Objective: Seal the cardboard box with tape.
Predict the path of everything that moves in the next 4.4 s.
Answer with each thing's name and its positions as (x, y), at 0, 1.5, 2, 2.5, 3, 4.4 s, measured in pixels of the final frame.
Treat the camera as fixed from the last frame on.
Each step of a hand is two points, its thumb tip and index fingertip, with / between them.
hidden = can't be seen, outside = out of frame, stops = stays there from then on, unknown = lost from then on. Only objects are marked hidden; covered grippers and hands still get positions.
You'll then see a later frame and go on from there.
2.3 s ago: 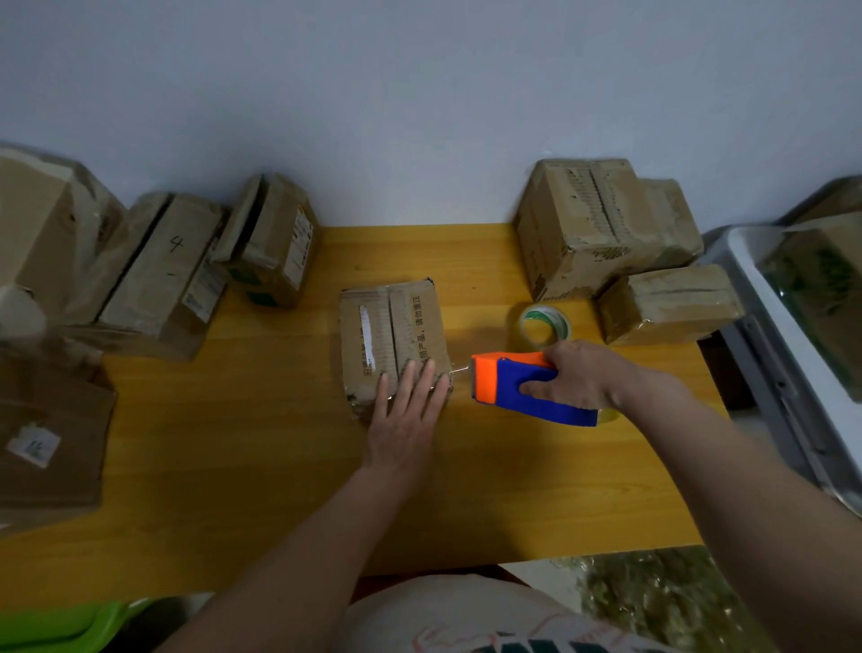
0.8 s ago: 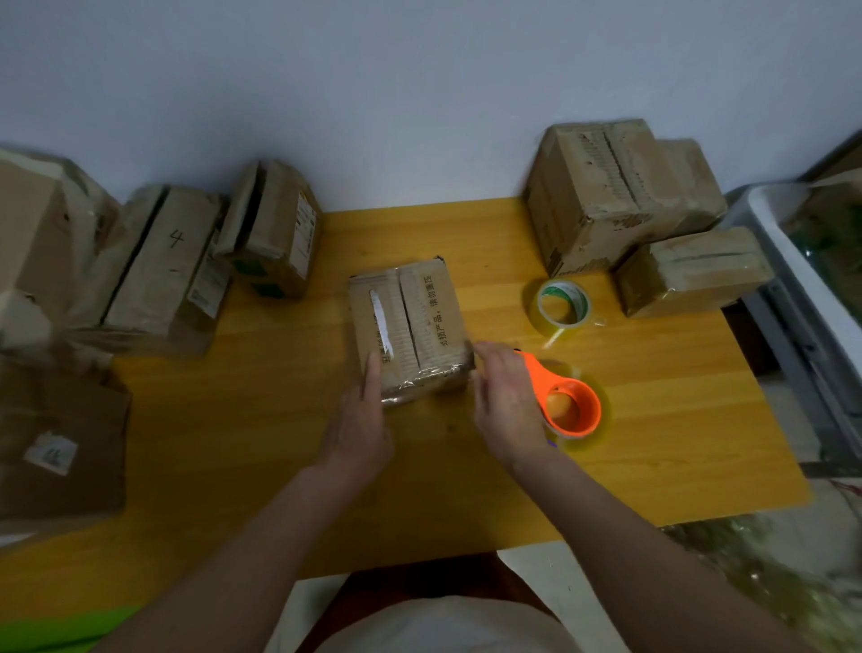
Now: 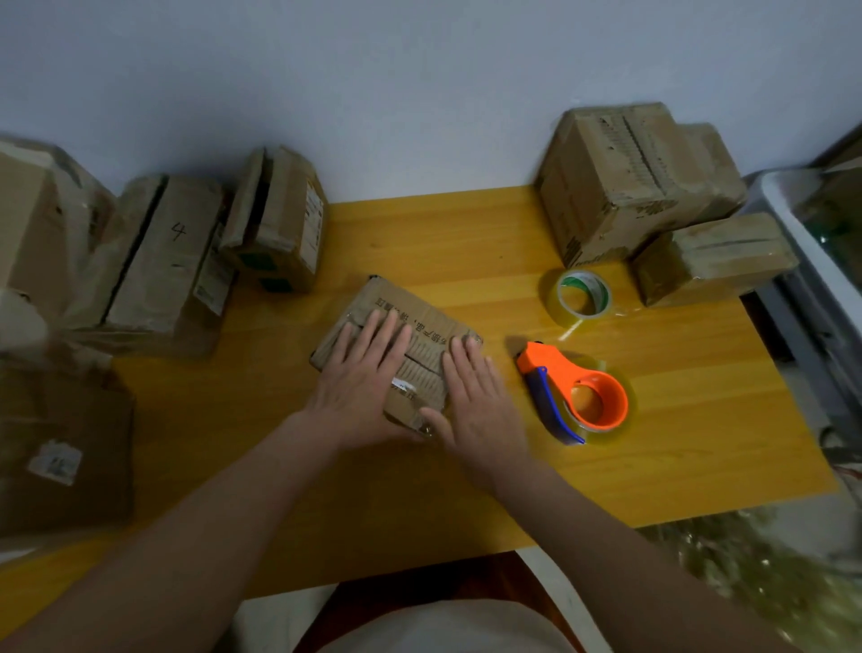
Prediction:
small cardboard box with printed text and white strip: (396, 354) (380, 361) (374, 364) (366, 365) (358, 364) (428, 400)
left hand: (433, 434)/(405, 321) (445, 399)/(395, 326) (445, 394)/(387, 328) (434, 390)/(385, 326) (415, 430)/(339, 330) (384, 343)/(356, 307)
right hand: (422, 396)/(452, 359) (455, 359)/(457, 332) (479, 344)/(432, 349) (482, 358)/(445, 365) (431, 357)/(423, 338) (452, 327)/(452, 300)

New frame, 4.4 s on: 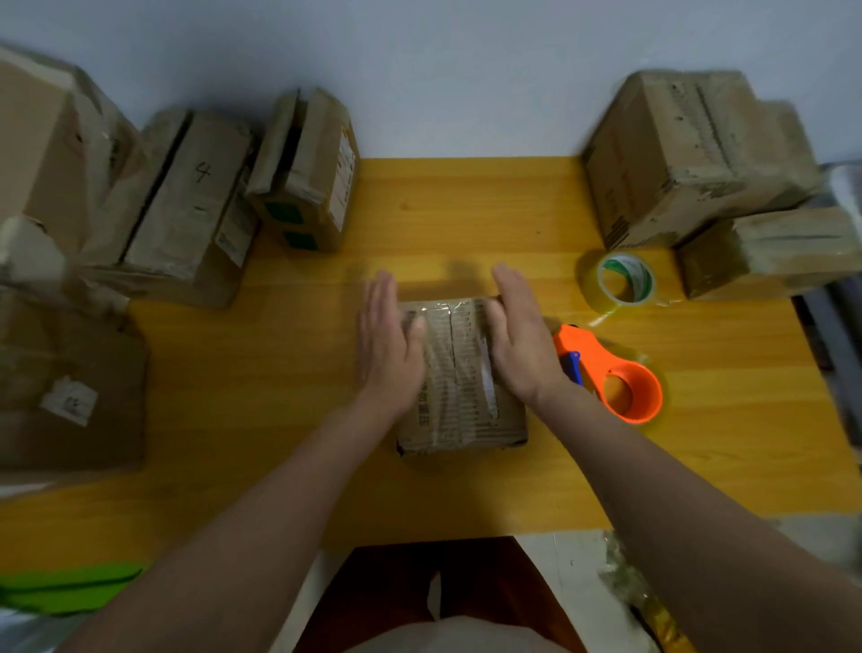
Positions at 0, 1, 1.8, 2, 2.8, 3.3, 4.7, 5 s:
small cardboard box with printed text and white strip: (458, 374) (452, 351) (464, 337) (463, 320) (451, 323) stops
orange and blue tape dispenser: (609, 376) (609, 376) (603, 376) (601, 375) (621, 353) (635, 372) (572, 336) (559, 338)
left hand: (416, 310)/(388, 270) (469, 442)/(460, 385) (498, 413)/(518, 349) (513, 383)/(519, 320) (544, 267)/(557, 266) (601, 292)/(593, 295) (515, 236)/(516, 239) (508, 250)/(512, 255)
right hand: (490, 300)/(490, 271) (497, 420)/(483, 407) (596, 377)/(617, 384) (573, 402)/(608, 389) (647, 385)/(613, 371) (644, 367)/(615, 378) (567, 300)/(557, 334) (548, 292)/(543, 327)

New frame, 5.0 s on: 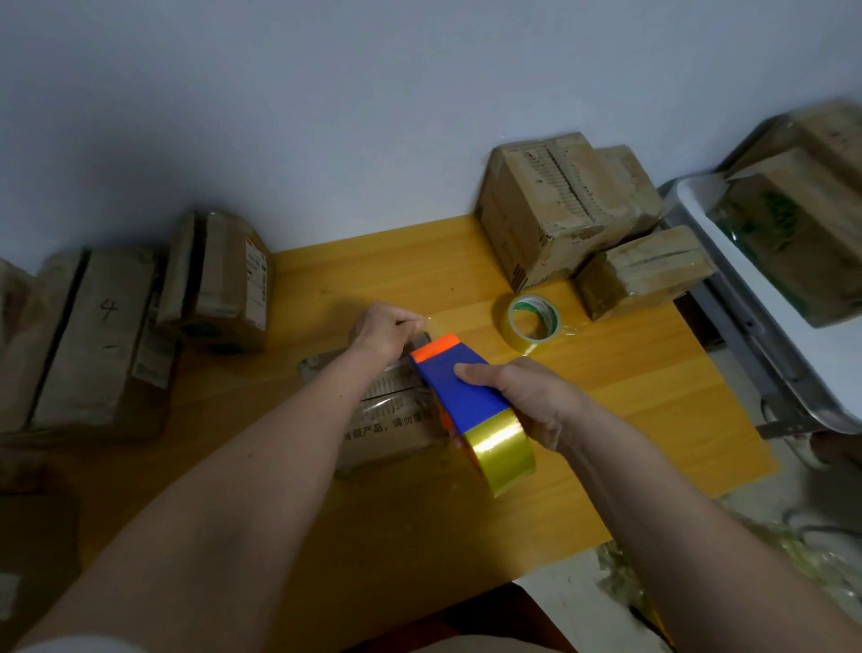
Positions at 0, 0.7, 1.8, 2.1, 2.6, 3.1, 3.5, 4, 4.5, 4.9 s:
small cardboard box with printed text and white strip: (381, 404) (373, 406) (380, 416) (384, 413) (376, 392) (381, 391) (377, 396) (367, 398) (361, 410) (360, 420)
orange and blue tape dispenser: (471, 408) (473, 417) (503, 530) (515, 526) (531, 463) (560, 483) (539, 459) (542, 422) (532, 421) (534, 425)
left hand: (421, 322)/(426, 324) (395, 379)/(426, 327) (413, 392)/(422, 330) (428, 461)/(450, 399) (443, 410)/(451, 362) (443, 408)/(448, 359) (445, 402)/(443, 356) (437, 401)/(438, 354) (423, 434)/(428, 383) (415, 455)/(429, 403)
right hand: (449, 375)/(458, 400) (454, 383)/(460, 408) (495, 517)/(482, 523) (506, 515)/(491, 516) (512, 437)/(509, 461) (539, 455)/(544, 479) (504, 431)/(528, 439) (527, 409)/(554, 434) (508, 440)/(541, 426) (428, 456)/(427, 371)

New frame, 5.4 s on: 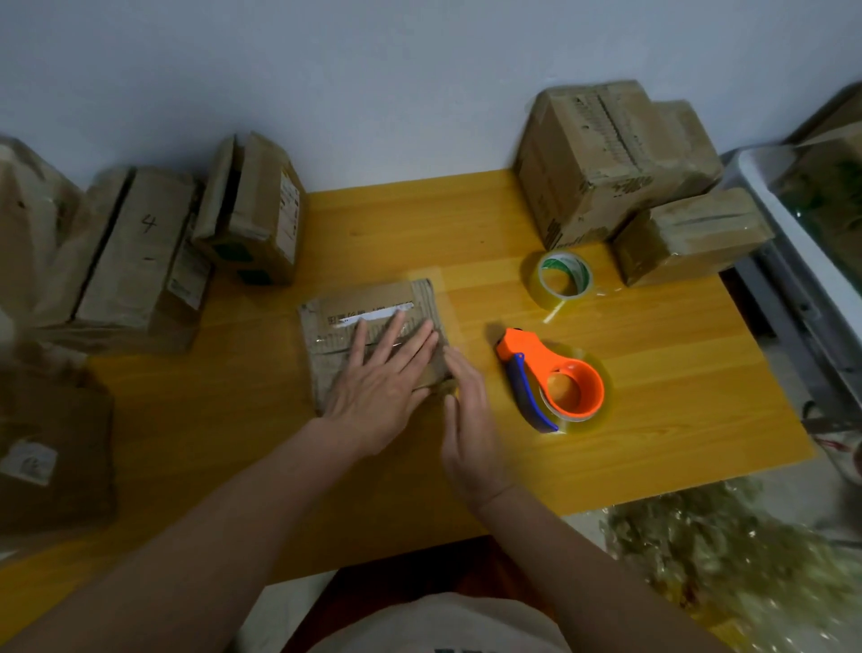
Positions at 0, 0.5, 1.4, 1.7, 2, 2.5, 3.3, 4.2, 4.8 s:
small cardboard box with printed text and white strip: (373, 345) (372, 345) (370, 346) (381, 352) (382, 353) (384, 356) (393, 351) (385, 347) (384, 338)
left hand: (436, 382)/(434, 324) (436, 380)/(432, 324) (431, 381)/(425, 321) (431, 401)/(433, 342) (429, 397)/(432, 337) (426, 400)/(428, 345) (325, 313)/(295, 277) (332, 395)/(323, 372) (338, 382)/(322, 365)
right hand: (448, 391)/(446, 351) (444, 367)/(444, 344) (426, 314)/(430, 293) (446, 297)/(437, 280) (419, 291)/(421, 288) (441, 288)/(422, 289) (433, 296)/(434, 285) (478, 338)/(458, 344) (482, 346)/(462, 353)

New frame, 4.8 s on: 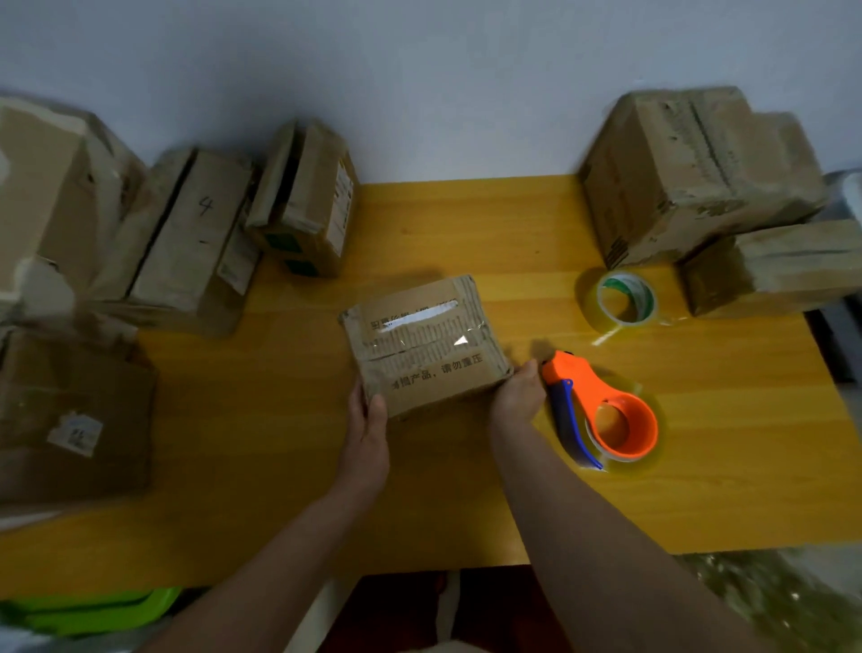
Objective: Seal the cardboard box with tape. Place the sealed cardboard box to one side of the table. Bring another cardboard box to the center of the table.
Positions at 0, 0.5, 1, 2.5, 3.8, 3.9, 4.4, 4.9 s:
small cardboard box with printed text and white strip: (424, 346) (463, 288) (547, 181) stops
orange and blue tape dispenser: (601, 409) (601, 409) (601, 409) (601, 409) (601, 409) (601, 409) (600, 406) (596, 387)
narrow cardboard box with green stickers: (303, 198) (303, 198) (303, 198) (321, 234) (464, 409) (466, 405) (470, 422) (466, 411)
left hand: (376, 392)/(360, 370) (432, 332)/(418, 294) (517, 198)/(515, 171) (305, 306)/(292, 250) (458, 469)/(458, 353) (465, 454)/(466, 350) (474, 458)/(481, 377) (469, 444)/(448, 350)
right hand: (527, 367)/(504, 371) (507, 320)/(507, 280) (610, 199)/(601, 181) (334, 241)/(355, 220) (498, 423)/(486, 369) (503, 424)/(487, 376) (575, 441)/(596, 428) (619, 347)/(607, 386)

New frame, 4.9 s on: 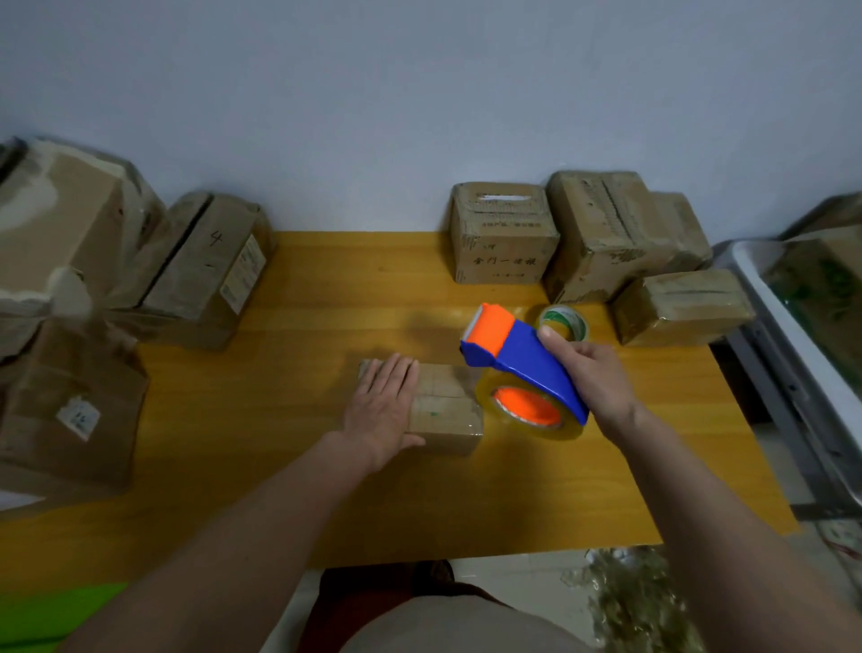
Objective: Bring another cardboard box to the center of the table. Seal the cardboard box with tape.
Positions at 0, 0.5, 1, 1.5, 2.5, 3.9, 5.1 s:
orange and blue tape dispenser: (525, 372) (463, 373) (457, 377) (436, 381) (425, 382) (435, 379) (503, 380)
narrow cardboard box with green stickers: (427, 404) (416, 420) (406, 431) (406, 431) (406, 431) (423, 430) (452, 419)
left hand: (429, 436)/(414, 354) (400, 409)/(387, 350) (378, 356)/(390, 366) (360, 372)/(361, 372) (356, 389)/(352, 384) (410, 438)/(381, 389) (436, 450)/(405, 358)
right hand: (535, 332)/(535, 374) (449, 327)/(477, 363) (439, 330)/(473, 364) (399, 345)/(444, 356) (385, 356)/(408, 350) (395, 350)/(422, 355) (470, 367)/(494, 366)

